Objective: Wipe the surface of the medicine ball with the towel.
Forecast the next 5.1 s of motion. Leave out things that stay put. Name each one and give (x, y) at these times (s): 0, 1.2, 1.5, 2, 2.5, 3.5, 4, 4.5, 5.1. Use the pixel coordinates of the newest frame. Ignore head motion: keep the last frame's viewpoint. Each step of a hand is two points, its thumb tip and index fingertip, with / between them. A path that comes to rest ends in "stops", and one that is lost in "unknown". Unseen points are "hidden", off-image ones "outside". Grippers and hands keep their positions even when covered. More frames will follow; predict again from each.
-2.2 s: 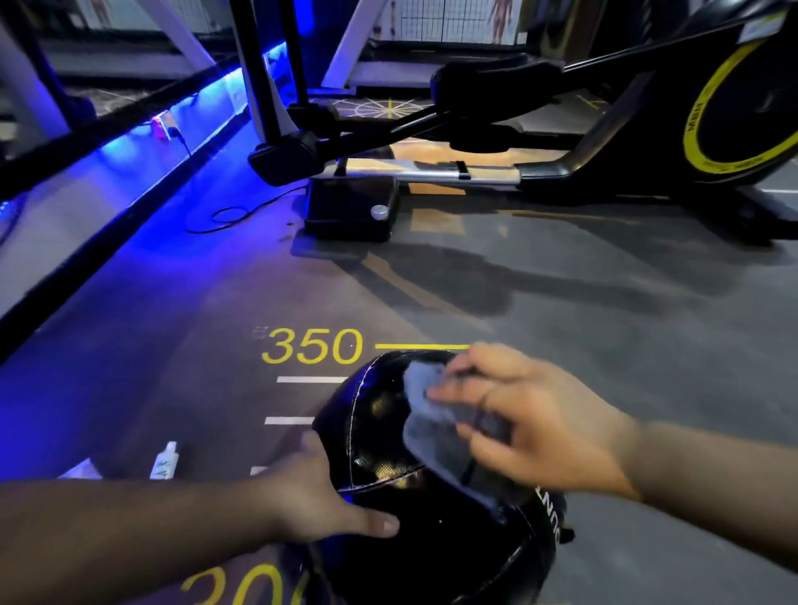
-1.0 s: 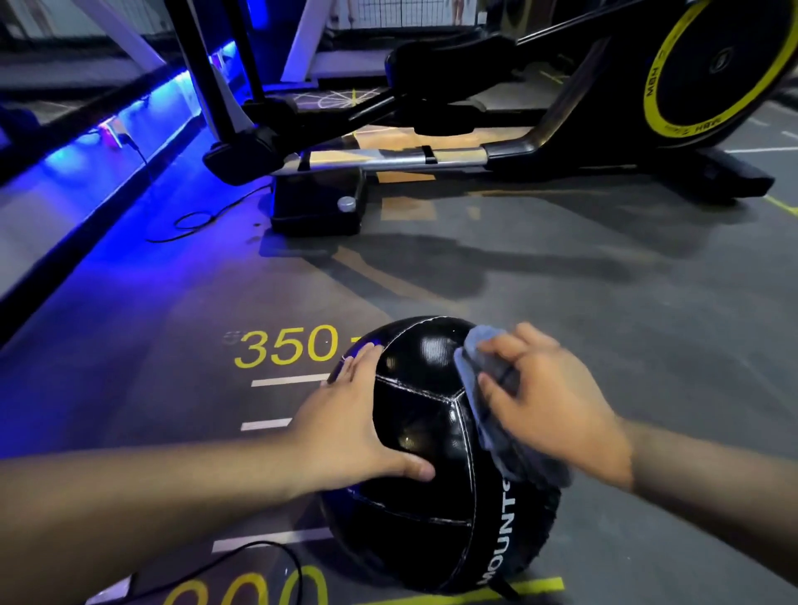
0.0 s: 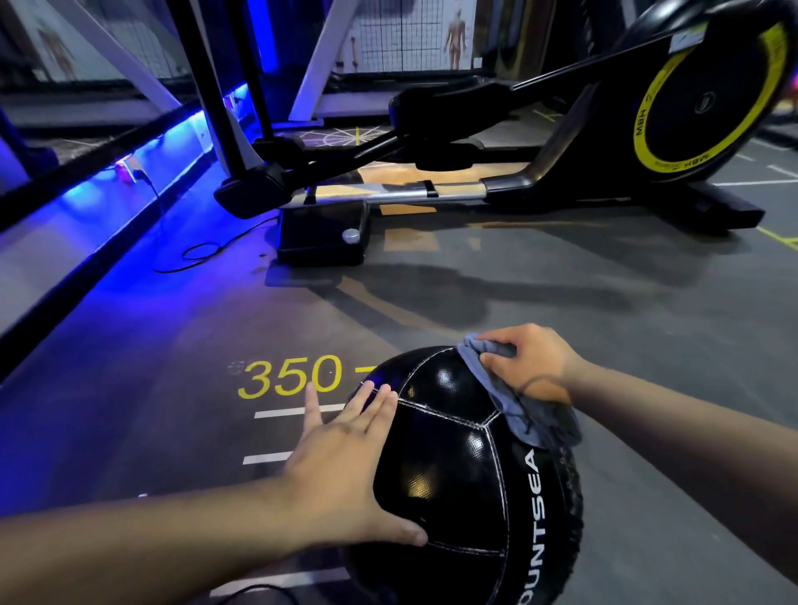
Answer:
black medicine ball: (455, 484) (432, 491) (439, 490) (444, 496) (440, 494) (440, 474) (434, 474) (427, 477) (418, 482)
blue-grey towel: (514, 394) (415, 410) (490, 419) (556, 433) (536, 425) (534, 398) (523, 400) (447, 349) (430, 385)
left hand: (438, 527)/(393, 375) (410, 480)/(385, 357) (414, 489)/(389, 356) (421, 492)/(395, 355) (410, 495)/(394, 355) (371, 392)/(348, 335) (404, 486)/(404, 367) (405, 481)/(393, 367) (415, 382)/(406, 362)
right hand: (489, 352)/(470, 340) (427, 450)/(418, 412) (477, 370)/(470, 364) (550, 388)/(536, 405) (511, 380)/(498, 366) (508, 359)/(494, 355) (498, 364)/(480, 352) (456, 310)/(452, 284) (420, 322)/(423, 299)

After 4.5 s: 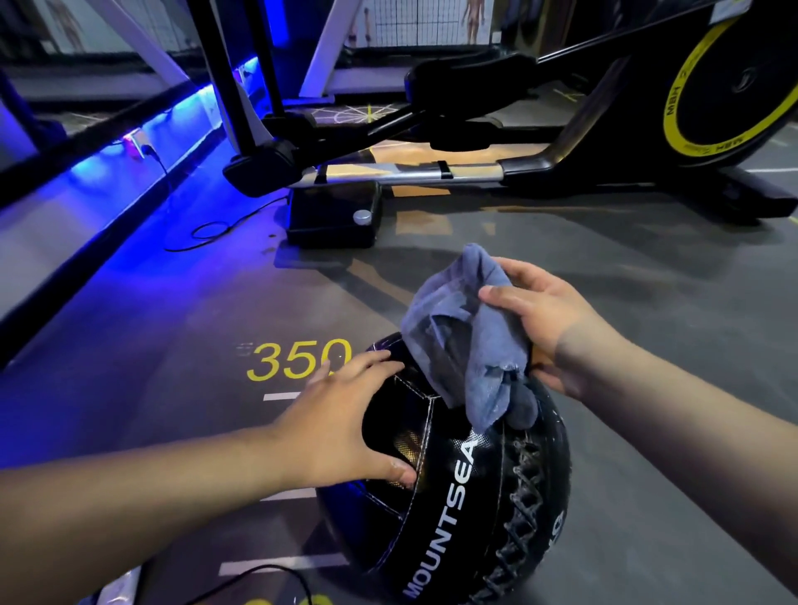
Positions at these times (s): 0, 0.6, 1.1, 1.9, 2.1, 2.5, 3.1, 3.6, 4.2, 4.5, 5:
black medicine ball: (444, 472) (438, 478) (438, 478) (438, 478) (438, 478) (445, 479) (451, 478) (484, 491) (488, 494) (502, 485) (490, 478)
blue-grey towel: (468, 337) (450, 375) (437, 361) (426, 353) (419, 350) (430, 335) (427, 418) (459, 355) (451, 350) (489, 328) (572, 368)
left hand: (421, 475)/(409, 354) (434, 371)/(425, 349) (382, 293)/(390, 274) (394, 340)/(370, 336) (391, 353)/(393, 334) (384, 466)/(395, 347) (374, 472)/(385, 346) (432, 498)/(438, 376) (446, 507)/(445, 358) (449, 519)/(453, 358) (437, 503)/(441, 350)
right hand: (480, 295)/(475, 267) (441, 307)/(444, 282) (457, 297)/(464, 298) (458, 351)/(448, 307) (428, 375)/(411, 331) (439, 352)/(435, 315) (463, 424)/(419, 394) (458, 399)/(438, 341) (446, 366)/(417, 332) (495, 337)/(467, 316) (563, 360)/(547, 335)

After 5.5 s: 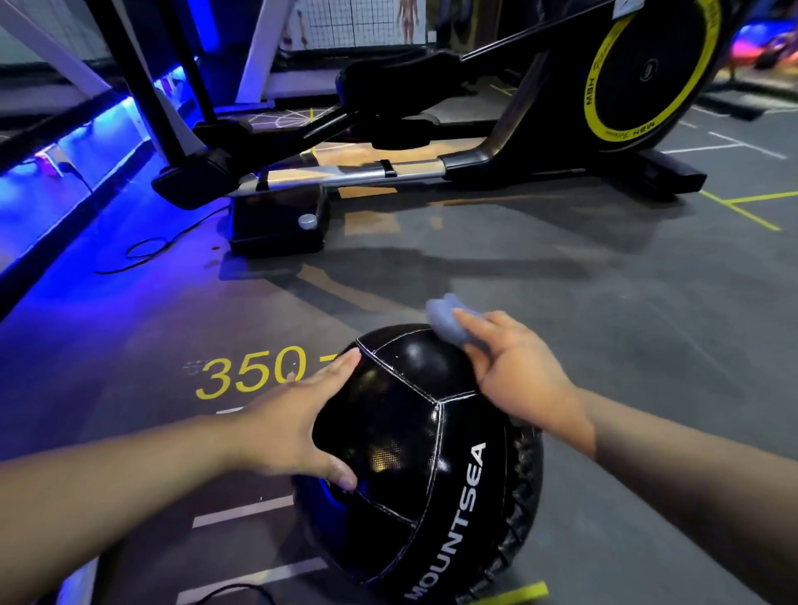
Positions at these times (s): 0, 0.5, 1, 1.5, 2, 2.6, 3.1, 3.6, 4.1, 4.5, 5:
black medicine ball: (418, 467) (373, 451) (359, 430) (368, 436) (355, 438) (367, 439) (370, 438) (430, 423) (409, 441) (407, 463) (426, 460)
blue-grey towel: (459, 324) (409, 330) (386, 374) (405, 325) (422, 365) (458, 395) (527, 359) (550, 342) (490, 365) (422, 448) (468, 336)
left hand: (352, 491)/(360, 348) (310, 435)/(322, 331) (324, 421)/(335, 322) (324, 434)/(335, 327) (300, 435)/(313, 329) (417, 364)/(409, 335) (434, 347)/(409, 337) (402, 340)/(379, 329) (376, 375)/(355, 318) (372, 500)/(359, 361) (407, 490)/(396, 357)
right hand: (475, 347)/(461, 314) (420, 360)/(405, 310) (407, 427)/(365, 403) (443, 351)/(409, 312) (453, 419)/(421, 364) (490, 422)/(460, 370) (530, 357)/(522, 314) (551, 331)/(544, 298) (497, 385)/(483, 338) (452, 480)/(414, 445) (450, 327)/(436, 308)

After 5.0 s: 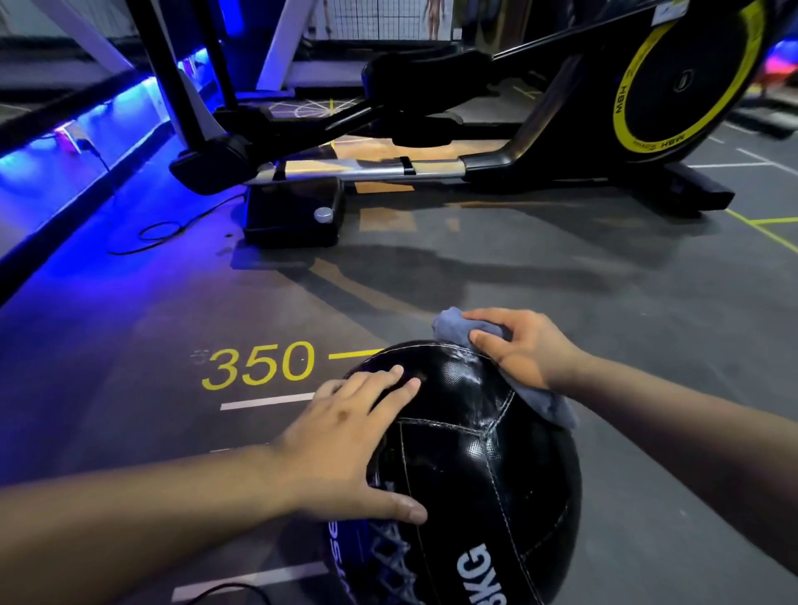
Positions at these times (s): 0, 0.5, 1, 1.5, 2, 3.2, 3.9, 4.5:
black medicine ball: (449, 483) (439, 489) (456, 489) (439, 479) (450, 494) (467, 496) (472, 489) (475, 489)
blue-grey towel: (493, 349) (437, 468) (524, 357) (480, 347) (442, 417) (537, 371) (525, 367) (528, 384)
left hand: (426, 512)/(418, 368) (382, 520)/(388, 374) (427, 502)/(416, 363) (403, 477)/(397, 351) (407, 530)/(401, 388) (439, 554)/(434, 388) (443, 551)/(436, 384) (445, 562)/(442, 392)
right hand: (475, 338)/(460, 318) (466, 504)/(418, 478) (513, 358)/(502, 335) (495, 371)/(479, 341) (465, 446)/(414, 426) (535, 369)/(516, 349) (527, 332)/(526, 335) (495, 345)/(491, 335)

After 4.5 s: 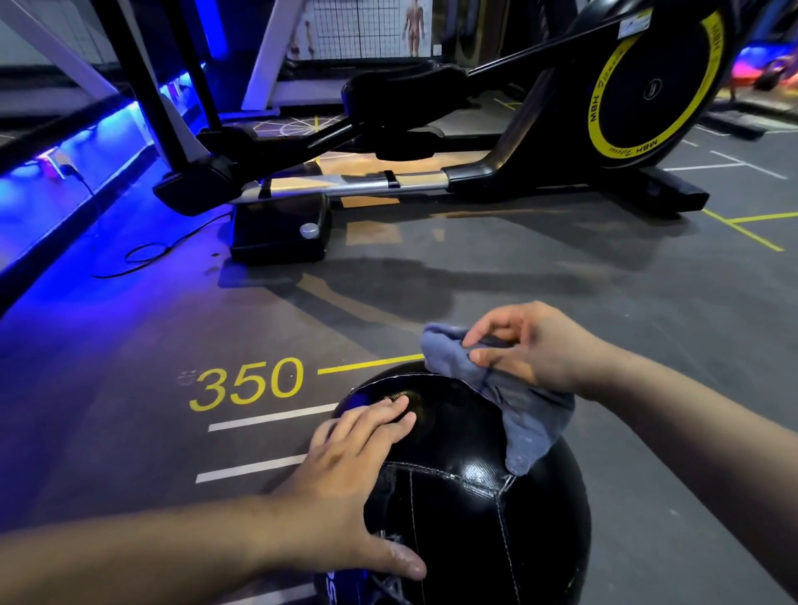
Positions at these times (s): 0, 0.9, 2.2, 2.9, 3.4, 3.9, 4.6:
black medicine ball: (455, 499) (462, 502) (481, 512) (454, 507) (449, 490) (417, 467) (428, 458)
blue-grey towel: (505, 390) (506, 370) (479, 369) (537, 371) (488, 356) (487, 369) (479, 352)
left hand: (427, 575)/(421, 403) (455, 603)/(448, 428) outside/(474, 445) (396, 540)/(426, 401) (382, 482)/(406, 369) (393, 386)/(373, 337) (435, 456)/(408, 345)
right hand: (471, 354)/(467, 344) (477, 365)/(469, 360) (467, 367)/(468, 374) (533, 356)/(528, 366) (494, 367)/(482, 350) (482, 360)/(505, 378) (478, 353)/(468, 342)

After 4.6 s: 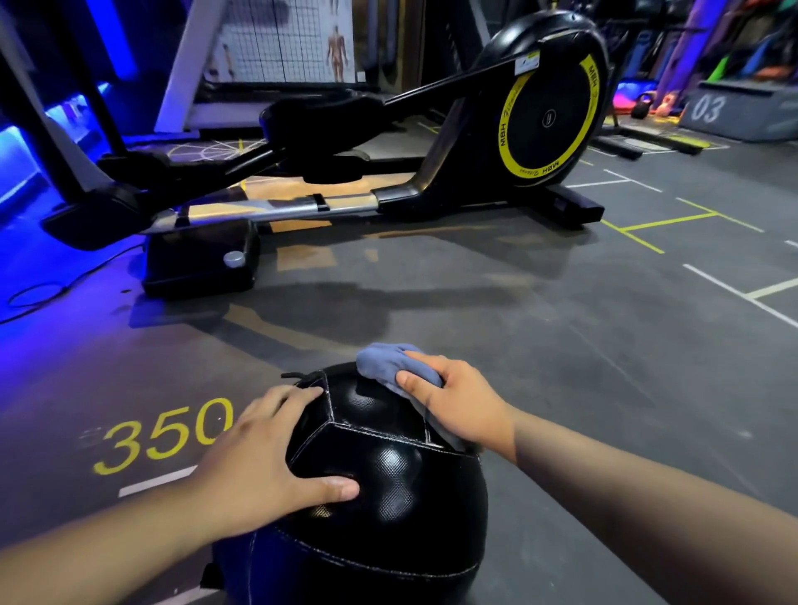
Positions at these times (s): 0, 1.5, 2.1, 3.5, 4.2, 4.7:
black medicine ball: (353, 496) (344, 512) (324, 505) (354, 492) (352, 492) (365, 485)
blue-grey towel: (401, 377) (341, 427) (332, 523) (445, 380) (357, 541) (475, 412)
left hand: (356, 494)/(328, 378) (296, 530)/(297, 383) (223, 544)/(250, 401) (311, 535)/(297, 384) (292, 520)/(284, 381) (307, 510)/(295, 377)
right hand: (400, 377)/(391, 367) (382, 445)/(358, 410) (358, 547)/(309, 534) (438, 370)/(434, 373) (367, 571)/(328, 560) (470, 407)/(459, 405)

